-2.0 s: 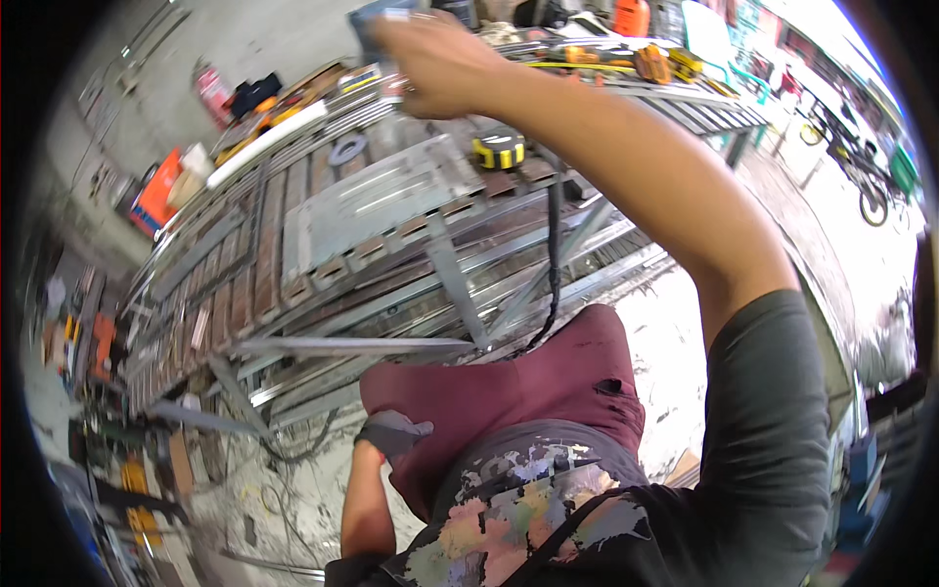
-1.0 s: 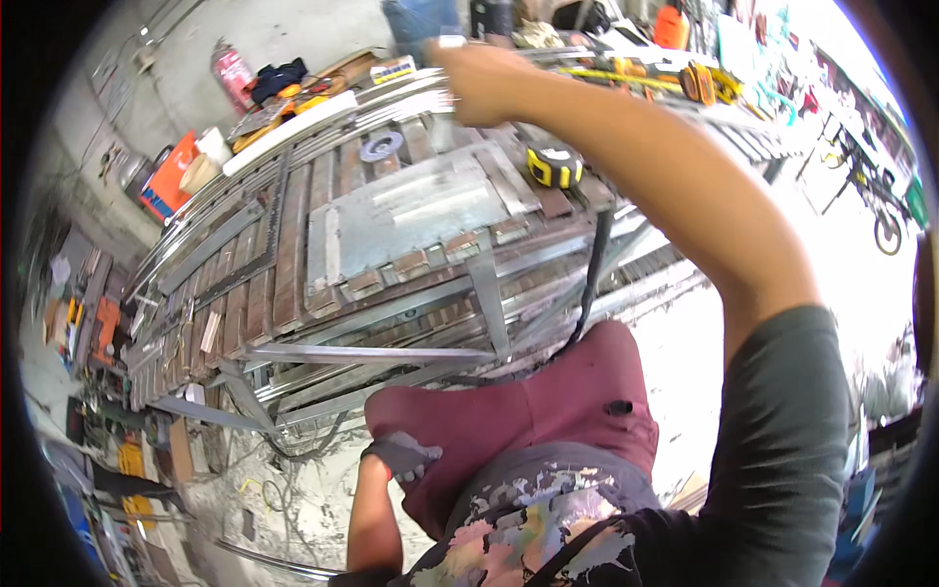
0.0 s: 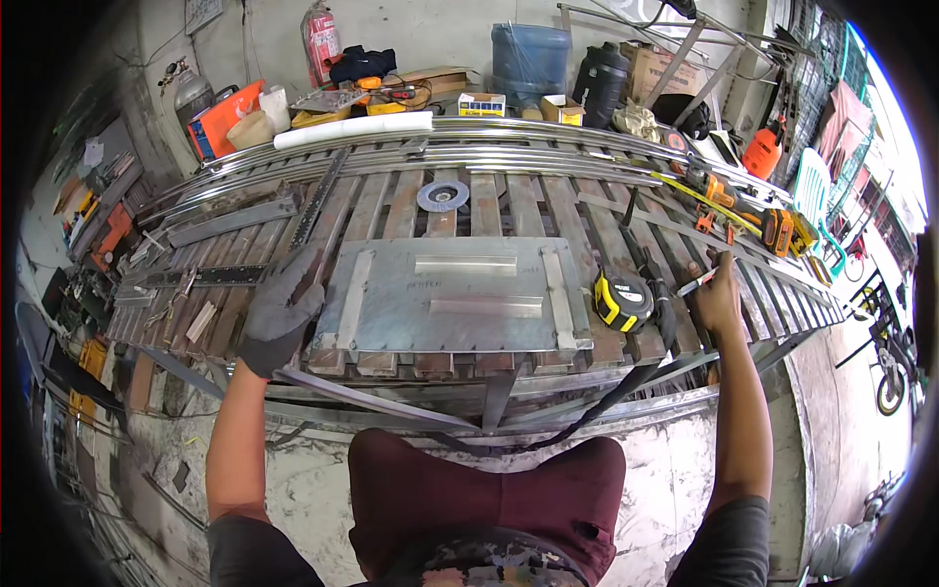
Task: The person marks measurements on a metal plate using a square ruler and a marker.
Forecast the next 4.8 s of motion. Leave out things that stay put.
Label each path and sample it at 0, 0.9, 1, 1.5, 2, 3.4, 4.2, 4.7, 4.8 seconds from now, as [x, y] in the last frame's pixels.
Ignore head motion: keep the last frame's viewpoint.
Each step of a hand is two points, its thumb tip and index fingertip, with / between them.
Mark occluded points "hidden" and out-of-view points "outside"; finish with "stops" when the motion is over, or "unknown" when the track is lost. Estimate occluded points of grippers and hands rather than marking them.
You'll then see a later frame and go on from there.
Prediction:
red and white long nib marker: [701, 279] [703, 272] [703, 273] [702, 275] [703, 275] [697, 276] [698, 274] [686, 277] [677, 266]
translucent marker cap: [685, 289] [685, 278] [685, 279] [683, 283] [684, 282] [678, 281] [678, 280] [661, 273] [658, 272]
left hand: [325, 288]/[317, 248] [329, 292]/[324, 277] [332, 290]/[326, 277] [331, 295]/[327, 279] [332, 289]/[327, 275] [326, 288]/[324, 279] [330, 293]/[329, 285] [317, 289]/[327, 277] [305, 277]/[308, 264]
right hand: [694, 265]/[714, 256] [700, 262]/[719, 262] [703, 264]/[719, 263] [705, 270]/[719, 267] [710, 275]/[721, 264] [708, 278]/[717, 263] [709, 275]/[717, 264] [700, 281]/[711, 267] [689, 270]/[701, 258]

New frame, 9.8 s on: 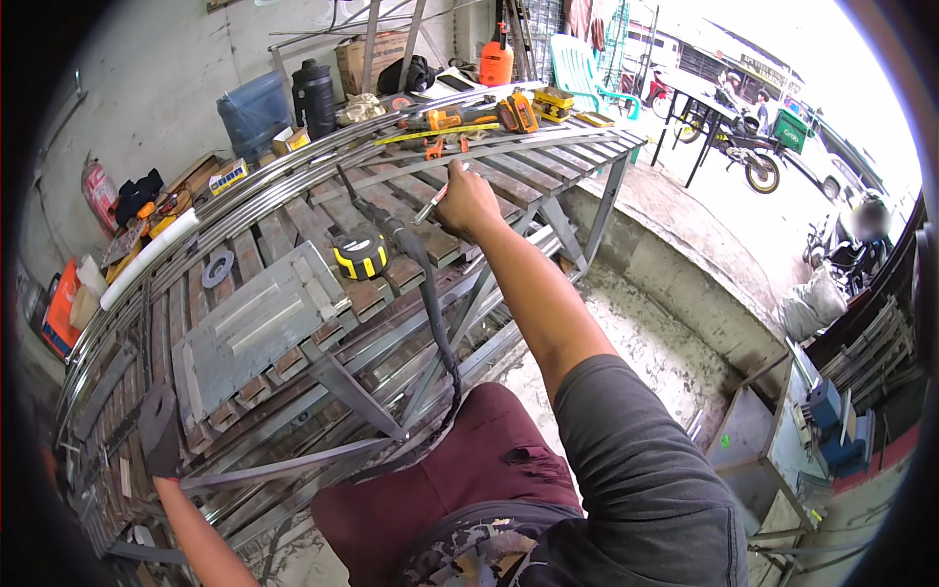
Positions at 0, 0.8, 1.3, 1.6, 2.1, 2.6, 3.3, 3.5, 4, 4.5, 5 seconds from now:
red and white long nib marker: [439, 195] [439, 195] [443, 198] [450, 195] [453, 193] [455, 192] [459, 195] [469, 194] [478, 194] [480, 193] [463, 198]
translucent marker cap: [423, 213] [423, 213] [430, 212] [438, 210] [441, 208] [442, 209] [447, 211] [458, 213] [469, 211] [469, 210] [450, 216]
left hand: [167, 395]/[164, 384] [167, 396]/[165, 385] [173, 400]/[169, 391] [176, 396]/[174, 391] [176, 393]/[177, 388] [176, 391]/[175, 387] [180, 392]/[176, 386] [181, 349]/[175, 354] [198, 326]/[174, 283] [205, 328]/[191, 300] [197, 328]/[199, 310]
right hand: [447, 194]/[457, 177] [447, 194]/[457, 177] [451, 199]/[457, 172] [457, 189]/[460, 174] [463, 189]/[464, 176] [462, 188]/[466, 175] [464, 188]/[468, 176] [473, 188]/[476, 175] [471, 189]/[480, 180] [482, 191]/[481, 174] [458, 192]/[471, 179]

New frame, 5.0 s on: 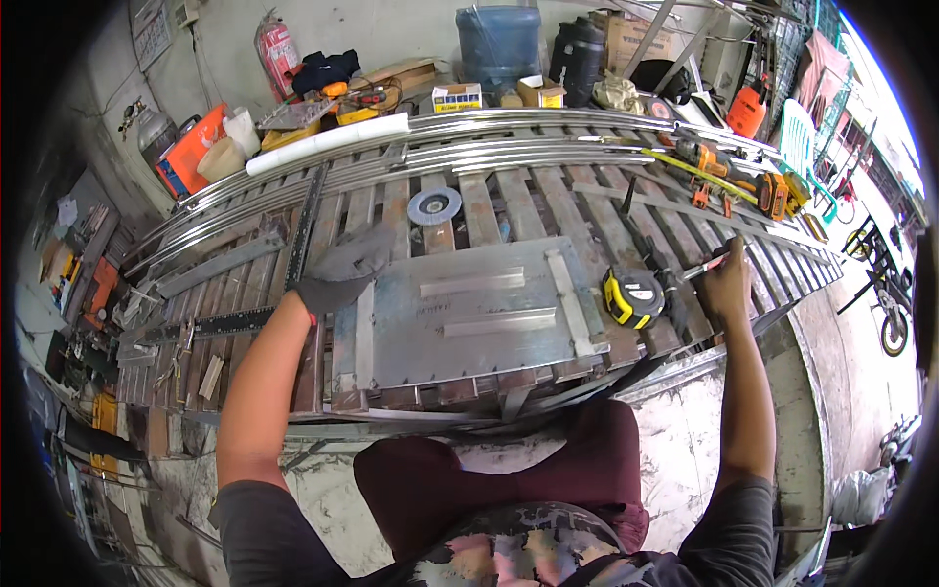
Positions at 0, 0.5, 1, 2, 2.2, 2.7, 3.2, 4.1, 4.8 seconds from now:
red and white long nib marker: [710, 264] [740, 288] [551, 358] [562, 367] [554, 375] [555, 373] [554, 373] [556, 376] [582, 342]
translucent marker cap: [691, 273] [716, 301] [535, 413] [634, 376] [619, 389] [619, 383] [615, 383] [619, 387] [574, 411]
short metal angle bar: [499, 321] [499, 321] [476, 331] [478, 356] [480, 358] [481, 355] [479, 354] [480, 356] [433, 358]
left hand: [385, 256]/[389, 232] [409, 238]/[395, 242] [468, 345]/[461, 307] [461, 363]/[458, 352] [449, 369]/[458, 356] [454, 370]/[457, 357] [455, 366]/[460, 356] [451, 372]/[461, 360] [395, 217]/[385, 174]
right hand: [709, 256]/[726, 250] [747, 252]/[750, 247] [543, 336]/[544, 329] [509, 361]/[519, 352] [500, 365]/[512, 356] [499, 367]/[515, 360] [500, 367]/[515, 358] [503, 368]/[515, 359] [547, 278]/[556, 283]

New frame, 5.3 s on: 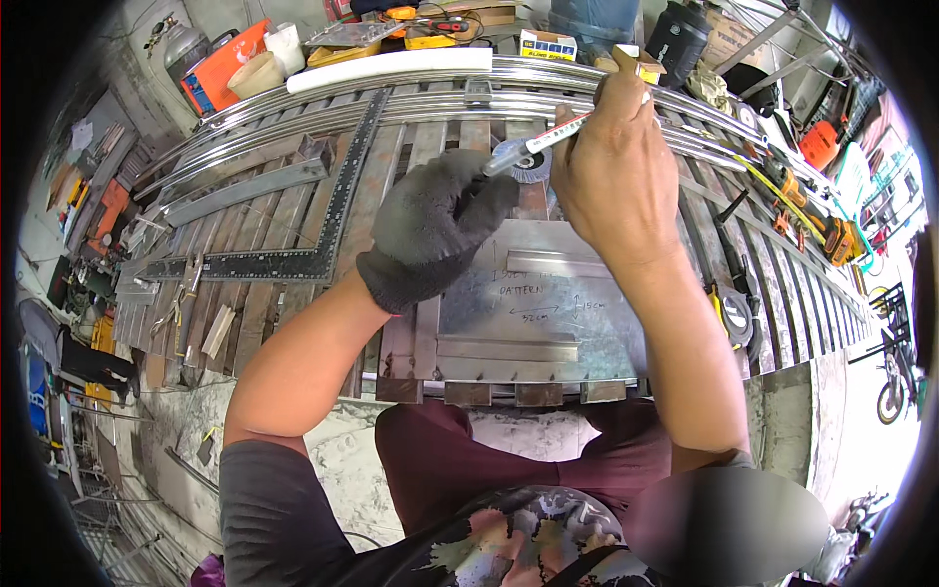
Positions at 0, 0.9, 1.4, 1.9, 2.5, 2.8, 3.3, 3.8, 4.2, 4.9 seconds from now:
red and white long nib marker: [558, 134] [608, 148] [581, 159] [575, 165] [573, 161] [567, 165] [720, 203] [624, 378] [581, 394] [584, 400]
translucent marker cap: [503, 161] [501, 179] [518, 180] [497, 190] [499, 188] [502, 197] [525, 278] [525, 284] [518, 281] [486, 207]
short metal angle bar: [508, 348] [508, 348] [508, 348] [508, 348] [508, 348] [508, 348] [508, 348] [546, 284] [546, 285] [505, 304]
left hand: [512, 193]/[498, 194] [495, 185]/[495, 183] [509, 197]/[507, 189] [509, 208]/[498, 201] [503, 201]/[500, 185] [490, 217]/[498, 199] [530, 303]/[517, 274] [524, 286]/[516, 277] [518, 295]/[508, 280] [515, 213]/[488, 201]
right hand: [565, 117]/[609, 102] [570, 131]/[579, 146] [536, 150]/[550, 195] [522, 158]/[542, 208] [529, 150]/[542, 185] [519, 168]/[535, 190] [693, 183]/[685, 183] [578, 373]/[592, 361] [536, 379]/[550, 369] [534, 387]/[554, 378]

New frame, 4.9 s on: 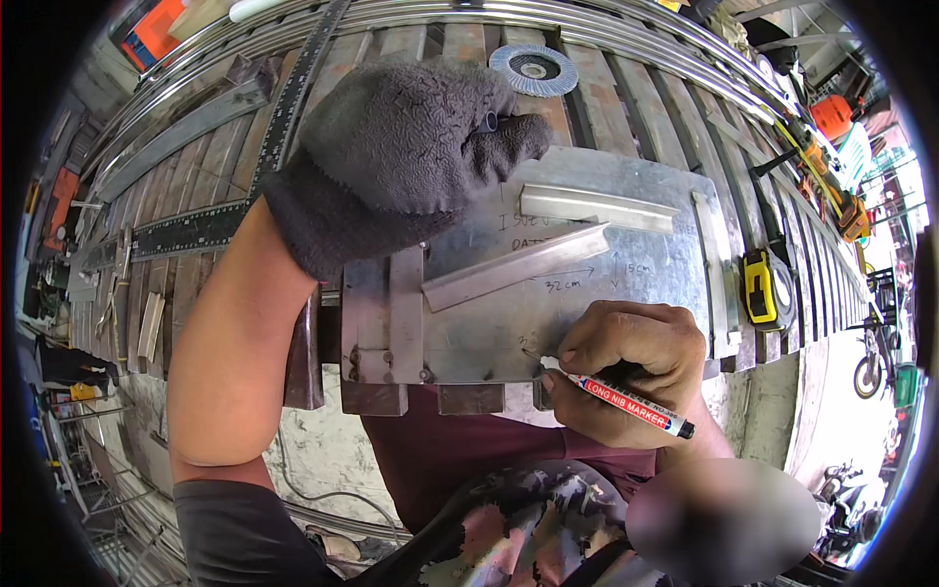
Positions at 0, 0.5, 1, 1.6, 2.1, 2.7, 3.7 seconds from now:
red and white long nib marker: [622, 401] [637, 383] [629, 391] [630, 383] [652, 379] [676, 354] [640, 377]
translucent marker cap: [487, 123] [485, 144] hidden hidden hidden hidden hidden
left hand: [533, 133]/[491, 115] [558, 162]/[457, 147] [516, 157]/[475, 147] unknown
right hand: [553, 378]/[585, 372] [566, 369]/[595, 360] [563, 370]/[594, 365] [566, 362]/[596, 358] [584, 361]/[613, 357] [605, 344]/[631, 340] [578, 353]/[607, 348]

